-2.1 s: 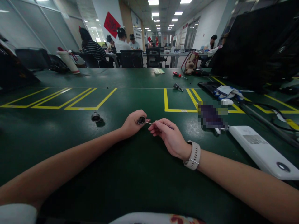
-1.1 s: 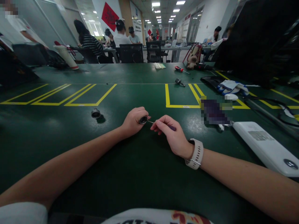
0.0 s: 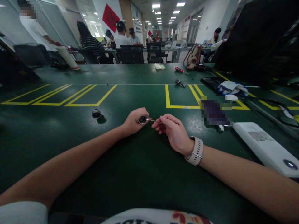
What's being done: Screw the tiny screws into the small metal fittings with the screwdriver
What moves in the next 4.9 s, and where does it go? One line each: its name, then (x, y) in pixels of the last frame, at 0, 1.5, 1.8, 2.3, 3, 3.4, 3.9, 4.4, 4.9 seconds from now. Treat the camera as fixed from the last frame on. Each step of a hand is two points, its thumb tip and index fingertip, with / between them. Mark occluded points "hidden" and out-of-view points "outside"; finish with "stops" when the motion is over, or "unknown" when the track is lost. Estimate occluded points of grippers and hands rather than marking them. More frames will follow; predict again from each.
round metal fitting: (143, 119) (146, 123) (147, 124) (147, 125) (147, 124) (147, 124) (147, 123) (146, 122) (144, 120)
right hand: (160, 118)/(159, 123) (163, 118)/(163, 124) (162, 117)/(161, 124) (163, 118)/(162, 124) (163, 119)/(163, 124) (163, 119)/(164, 125) (157, 123)/(156, 130) (159, 121)/(158, 128) (161, 117)/(160, 123)

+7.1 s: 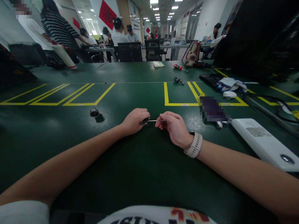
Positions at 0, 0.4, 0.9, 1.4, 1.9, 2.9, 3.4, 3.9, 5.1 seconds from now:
right hand: (160, 115)/(160, 121) (163, 115)/(163, 122) (160, 117)/(160, 124) (161, 115)/(162, 122) (154, 122)/(152, 127) (159, 116)/(158, 122) (157, 117)/(157, 124) (155, 121)/(154, 127) (160, 114)/(159, 120)

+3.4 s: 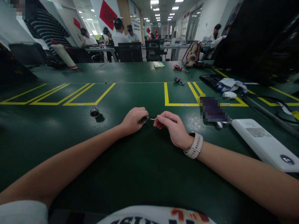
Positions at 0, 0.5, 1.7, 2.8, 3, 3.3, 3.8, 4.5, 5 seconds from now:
purple-handled screwdriver: (163, 121) (163, 124) (162, 120) (166, 117) (161, 120) (159, 121) (156, 122) (160, 116) (161, 116)
round metal fitting: (143, 120) (144, 120) (143, 119) (143, 117) (145, 121) (143, 118) (139, 114) (144, 125) hidden
left hand: (146, 118)/(145, 121) (145, 119)/(145, 122) (145, 118)/(145, 121) (147, 117)/(145, 118) (144, 119)/(145, 121) (146, 118)/(145, 121) (144, 115)/(139, 115) (150, 130)/(153, 123) (150, 121)/(148, 123)
right hand: (157, 117)/(157, 124) (155, 121)/(154, 127) (160, 114)/(159, 120) (159, 115)/(158, 117) (154, 121)/(152, 121) (154, 123)/(150, 122) (151, 125)/(149, 121) (155, 118)/(153, 114) (156, 118)/(154, 114)

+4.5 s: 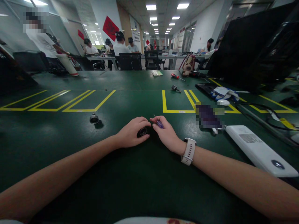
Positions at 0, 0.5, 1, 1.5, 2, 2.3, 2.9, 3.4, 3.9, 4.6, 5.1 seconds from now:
purple-handled screwdriver: (158, 123) (159, 123) (154, 127) (162, 127) (176, 133) (175, 141) (173, 149) (176, 165) (168, 165) (165, 166) (175, 161)
round metal fitting: (143, 131) hidden hidden hidden (151, 164) (144, 142) (142, 131) (143, 134) (146, 139) (145, 141) (144, 141)
tiny dark screw: hidden hidden hidden hidden hidden (156, 164) (156, 164) (150, 149) hidden hidden hidden
left hand: (148, 137)/(152, 129) (149, 128)/(147, 130) (157, 158)/(156, 160) (165, 180)/(169, 168) (148, 171)/(157, 161) (145, 150)/(151, 137) (142, 135)/(145, 125) (145, 138)/(145, 127) (148, 144)/(150, 132) (148, 141)/(149, 134) (149, 140)/(149, 134)
right hand: (153, 125)/(152, 121) (154, 125)/(152, 121) (150, 131)/(147, 128) (154, 127)/(151, 126) (171, 124)/(167, 134) (164, 132)/(168, 149) (158, 143)/(164, 162) (159, 156)/(160, 166) (155, 159)/(154, 161) (154, 162)/(152, 163) (159, 155)/(162, 162)

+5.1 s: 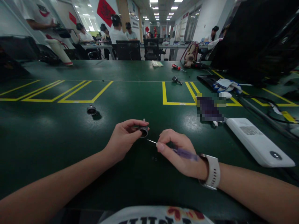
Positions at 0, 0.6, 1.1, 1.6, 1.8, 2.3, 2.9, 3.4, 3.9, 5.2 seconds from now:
purple-handled screwdriver: (175, 151) (173, 140) (175, 168) (166, 155) (166, 154) (165, 158) (165, 158) (165, 158) (174, 163) (177, 156)
round metal fitting: (143, 131) (140, 128) (141, 126) (144, 131) (145, 133) (145, 134) (145, 135) (146, 135) (144, 134) (145, 128)
tiny dark screw: (156, 160) (156, 160) (153, 149) hidden hidden hidden hidden hidden hidden hidden
tiny dark screw: (152, 158) (152, 158) (152, 158) (152, 158) (152, 158) (152, 158) hidden hidden hidden (150, 137)
left hand: (148, 131)/(148, 125) (146, 129)/(145, 122) (145, 127)/(144, 119) (148, 132)/(149, 123) (150, 134)/(150, 125) (148, 134)/(150, 127) (149, 134)/(151, 126) (149, 135)/(152, 126) (148, 132)/(149, 125) (148, 130)/(147, 122)
right hand: (158, 145)/(162, 152) (159, 133)/(165, 148) (155, 160)/(165, 169) (153, 151)/(152, 152) (153, 149)/(153, 150) (153, 150)/(153, 152) (152, 150)/(153, 153) (152, 151)/(152, 153) (156, 155)/(159, 161) (161, 147)/(162, 156)

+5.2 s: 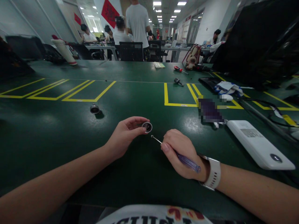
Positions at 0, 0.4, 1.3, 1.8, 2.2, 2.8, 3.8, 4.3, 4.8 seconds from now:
purple-handled screwdriver: (178, 155) (173, 153) (173, 151) (170, 130) (161, 117) (165, 126) (163, 120) stops
round metal fitting: (147, 127) (150, 133) (148, 132) (146, 112) (144, 110) (144, 115) stops
left hand: (150, 129)/(149, 121) (152, 134)/(154, 126) (150, 133)/(153, 124) (150, 119)/(148, 112) (153, 114)/(149, 111) (153, 114)/(147, 116) stops
right hand: (163, 146)/(164, 155) (158, 146)/(158, 150) (157, 147)/(158, 149) (155, 128)/(158, 130) (164, 113)/(156, 116) (157, 123)/(154, 128) (159, 117)/(153, 122) (159, 116)/(153, 121) (160, 115)/(155, 120)

